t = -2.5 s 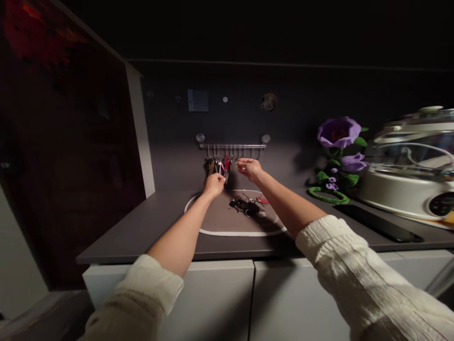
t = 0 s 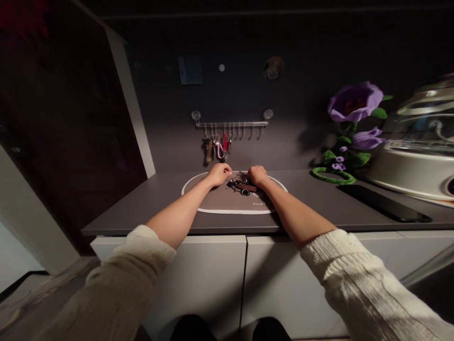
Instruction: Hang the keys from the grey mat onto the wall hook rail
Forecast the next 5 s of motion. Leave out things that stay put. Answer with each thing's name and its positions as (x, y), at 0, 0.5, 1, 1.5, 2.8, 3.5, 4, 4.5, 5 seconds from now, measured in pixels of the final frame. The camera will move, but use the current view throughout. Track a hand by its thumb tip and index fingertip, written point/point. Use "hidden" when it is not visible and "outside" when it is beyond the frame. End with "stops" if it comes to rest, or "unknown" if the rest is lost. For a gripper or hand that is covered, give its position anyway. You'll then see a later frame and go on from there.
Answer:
silver key on a ring: (242, 175) (234, 165) (233, 162) (231, 162) (233, 155) (235, 142) stops
left hand: (231, 173)/(232, 173) (227, 163)/(230, 169) (232, 162)/(232, 161) (225, 156)/(228, 158) (231, 154)/(230, 159) (226, 157)/(228, 162) (225, 156)/(227, 161) (226, 156)/(227, 161) (230, 165)/(231, 166)
right hand: (249, 175)/(250, 175) (241, 168)/(239, 170) (238, 164)/(238, 167) (236, 164)/(237, 167) (236, 154)/(239, 157) (238, 134)/(237, 133) (235, 136)/(234, 136) (236, 140)/(235, 139) (238, 149)/(238, 149)

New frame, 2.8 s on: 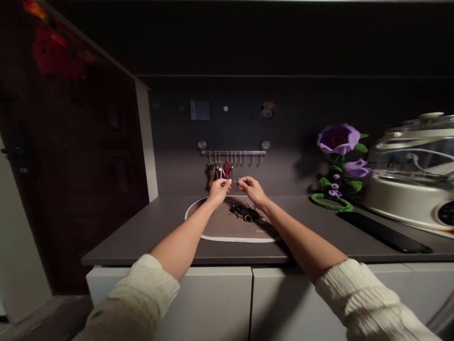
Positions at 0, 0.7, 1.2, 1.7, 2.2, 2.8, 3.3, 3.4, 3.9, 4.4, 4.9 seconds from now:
silver key on a ring: (235, 182) (236, 168) stops
black-headed key: hidden hidden hidden hidden hidden (247, 216) (247, 216) (247, 216) (241, 211) (238, 207) (240, 205)
left hand: (232, 180)/(232, 185) (228, 183)/(229, 187) (227, 182)/(228, 186) (227, 182)/(228, 187) (231, 191)/(232, 191) (245, 214)/(243, 215) (245, 218)/(243, 219) (245, 216)/(243, 218) (237, 204)/(237, 206) (234, 202)/(236, 203) (236, 201)/(236, 203)
right hand: (238, 180)/(240, 183) (238, 162)/(237, 161) (236, 163)/(235, 163) (236, 166)/(235, 166) (239, 176)/(239, 175) (248, 201)/(248, 202) (246, 209)/(246, 210) (246, 209)/(246, 210) (245, 205)/(244, 207) stops

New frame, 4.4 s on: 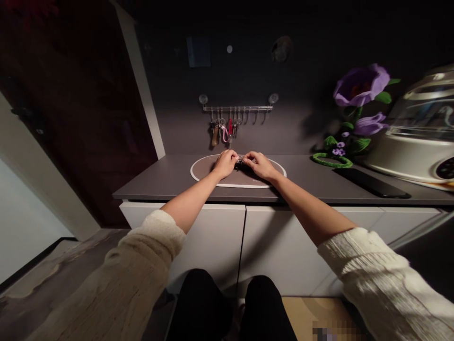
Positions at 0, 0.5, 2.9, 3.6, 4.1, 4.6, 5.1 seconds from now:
black-headed key: (240, 162) (242, 160) (244, 128) stops
right hand: (244, 159)/(243, 161) (245, 158)/(245, 161) (246, 126)/(246, 127) (243, 151)/(242, 151) (245, 157)/(244, 159) stops

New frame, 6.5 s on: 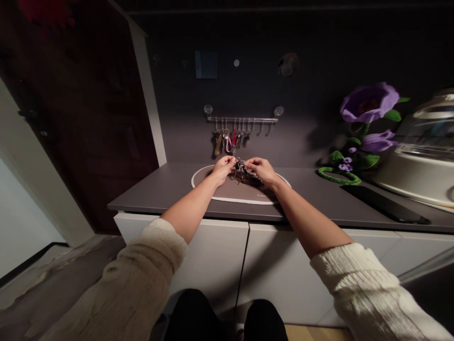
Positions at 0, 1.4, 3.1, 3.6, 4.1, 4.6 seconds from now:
key bunch with brown strap: (241, 170) (255, 162) hidden hidden (253, 145) (253, 145)
left hand: (237, 157)/(236, 160) (241, 164)/(239, 169) (242, 166)/(240, 171) (241, 166)/(239, 170) (243, 168)/(241, 171) (243, 174)/(244, 174)
right hand: (244, 163)/(245, 165) (258, 144)/(259, 150) unknown

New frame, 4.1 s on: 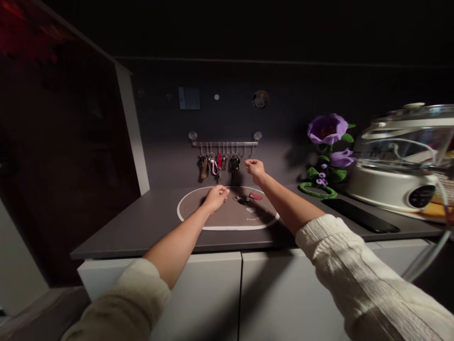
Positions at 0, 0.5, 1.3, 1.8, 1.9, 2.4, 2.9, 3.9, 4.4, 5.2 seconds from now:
bunch of silver keys: (243, 200) (243, 200) (241, 196) (240, 193) (238, 192) (239, 190) (240, 191) (234, 196) (234, 194) (244, 169)
left hand: (230, 190)/(228, 193) (230, 196)/(231, 196) (229, 195)/(230, 197) (230, 193)/(232, 193) (231, 192)/(233, 191) (235, 192)/(234, 186) (234, 190)/(236, 191) (228, 185)/(230, 187) stops
right hand: (244, 163)/(245, 164) (240, 189)/(242, 191) (237, 195)/(239, 197) (240, 185)/(241, 186) (240, 183)/(241, 184) (242, 180)/(242, 181) (241, 181)/(241, 182) (237, 188)/(236, 185) (236, 186)/(238, 186) (244, 158)/(247, 161)

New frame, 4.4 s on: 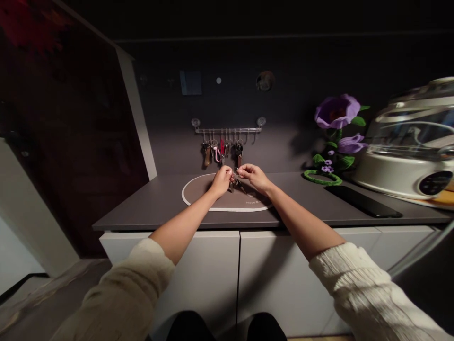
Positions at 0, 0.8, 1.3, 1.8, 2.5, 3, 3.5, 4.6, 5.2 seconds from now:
bunch of silver keys: (235, 179) (246, 155) (248, 148) (249, 150) stops
key with red tag: hidden (258, 181) (258, 181) (258, 181) (258, 181) (258, 181) (258, 181) (254, 177) (253, 171)
left hand: (231, 171)/(233, 172) (229, 173)/(231, 175) (230, 174)/(231, 179) (230, 174)/(231, 179) (229, 174)/(231, 178) (231, 175)/(231, 180) stops
right hand: (238, 171)/(239, 171) (246, 144)/(249, 147) (252, 136)/(252, 138) (252, 139)/(252, 140) (252, 145)/(253, 145) (255, 160)/(256, 159) (256, 178)/(257, 180) (251, 174)/(251, 177) (252, 165)/(254, 168)

